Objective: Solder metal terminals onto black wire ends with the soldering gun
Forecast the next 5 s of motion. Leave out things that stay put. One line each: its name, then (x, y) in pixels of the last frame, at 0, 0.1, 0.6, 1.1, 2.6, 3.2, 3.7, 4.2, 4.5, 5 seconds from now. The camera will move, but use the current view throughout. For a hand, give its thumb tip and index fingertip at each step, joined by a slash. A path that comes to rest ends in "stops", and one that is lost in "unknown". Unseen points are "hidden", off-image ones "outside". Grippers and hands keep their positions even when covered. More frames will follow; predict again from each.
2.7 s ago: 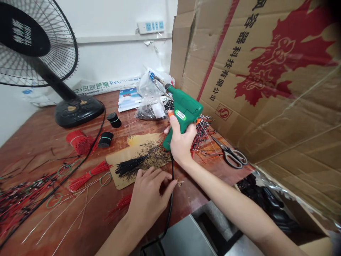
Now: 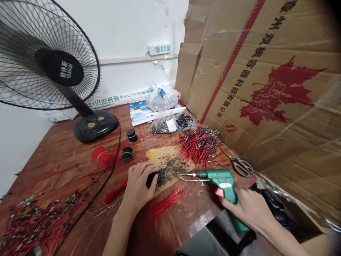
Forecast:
green soldering gun: (224, 181) (220, 179) (213, 175) (213, 175) stops
clear bag of terminals with white label: (165, 124) (165, 124) (165, 124) (165, 124) (165, 124) (165, 124) (165, 124) (164, 125) (163, 125) (160, 119)
left hand: (156, 175)/(158, 167) (155, 174)/(159, 168) (156, 174)/(158, 168) (155, 172)/(157, 169) (152, 173)/(156, 172) (150, 173)/(153, 170) stops
right hand: (221, 195)/(233, 197) (219, 192)/(231, 195) (212, 187)/(230, 193) (212, 188)/(230, 193) (217, 184)/(225, 185) (175, 114)/(178, 113) unknown

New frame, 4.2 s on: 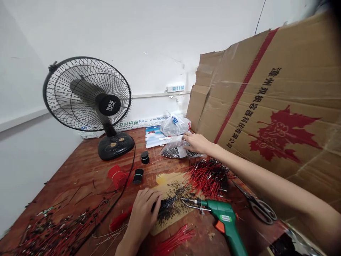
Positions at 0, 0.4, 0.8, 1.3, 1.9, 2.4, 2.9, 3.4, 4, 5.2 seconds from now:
clear bag of terminals with white label: (176, 149) (174, 150) (172, 144) (147, 177) (137, 206) (146, 203) (137, 192) (144, 196) stops
left hand: (160, 199)/(163, 197) (160, 199)/(163, 197) (160, 197)/(162, 198) (130, 189)/(146, 176) (123, 193)/(136, 177) (125, 190)/(139, 176) (112, 188)/(127, 172) (119, 191)/(135, 177) (122, 191)/(138, 177) (123, 190)/(140, 178)
right hand: (185, 148)/(183, 140) (178, 146)/(178, 143) (173, 141)/(175, 142) (148, 173)/(147, 172) (132, 198)/(128, 201) (143, 206)/(142, 202) (126, 215)/(129, 194) (131, 221)/(135, 192) (136, 223)/(134, 191) (132, 228)/(133, 194)

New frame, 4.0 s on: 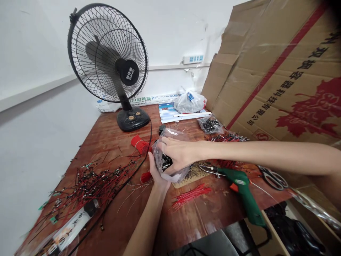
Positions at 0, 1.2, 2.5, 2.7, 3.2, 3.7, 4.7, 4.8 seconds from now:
clear bag of terminals with white label: (170, 156) (171, 157) (173, 160) (173, 160) (173, 161) (173, 162) (175, 164) (175, 164)
left hand: (150, 151)/(162, 142) (151, 151)/(164, 142) (155, 152)/(167, 144) (156, 152)/(168, 145) (156, 152)/(169, 146) (157, 153)/(168, 148) stops
right hand: (166, 174)/(161, 152) (165, 176)/(160, 154) (166, 176)/(162, 156) (166, 176)/(164, 158) (165, 177)/(163, 158) (164, 175)/(166, 161) (164, 170)/(169, 166) (164, 168)/(167, 165)

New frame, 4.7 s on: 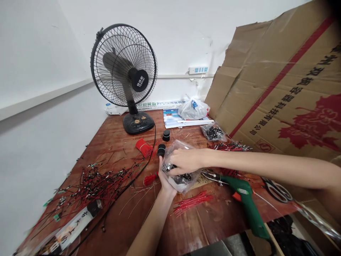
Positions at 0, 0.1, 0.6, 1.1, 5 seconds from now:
clear bag of terminals with white label: (180, 168) (180, 167) (179, 167) (178, 165) (166, 162)
right hand: (169, 173)/(173, 170) (169, 170)/(171, 168) (170, 166)/(174, 162) (171, 167)/(177, 162) (154, 152)/(160, 153)

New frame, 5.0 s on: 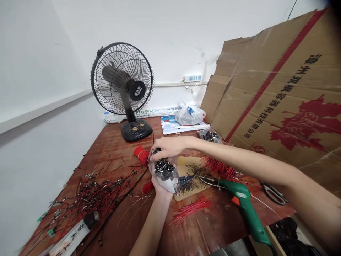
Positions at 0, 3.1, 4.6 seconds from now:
right hand: (152, 160)/(158, 161) (177, 158)/(177, 155) (174, 160)/(178, 155)

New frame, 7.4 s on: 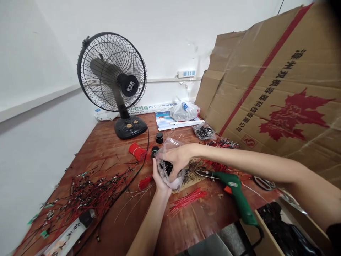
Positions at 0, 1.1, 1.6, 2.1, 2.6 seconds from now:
right hand: (172, 181)/(163, 167) (168, 174)/(158, 165) (165, 177)/(158, 168) (167, 175)/(162, 171) (162, 174)/(166, 170)

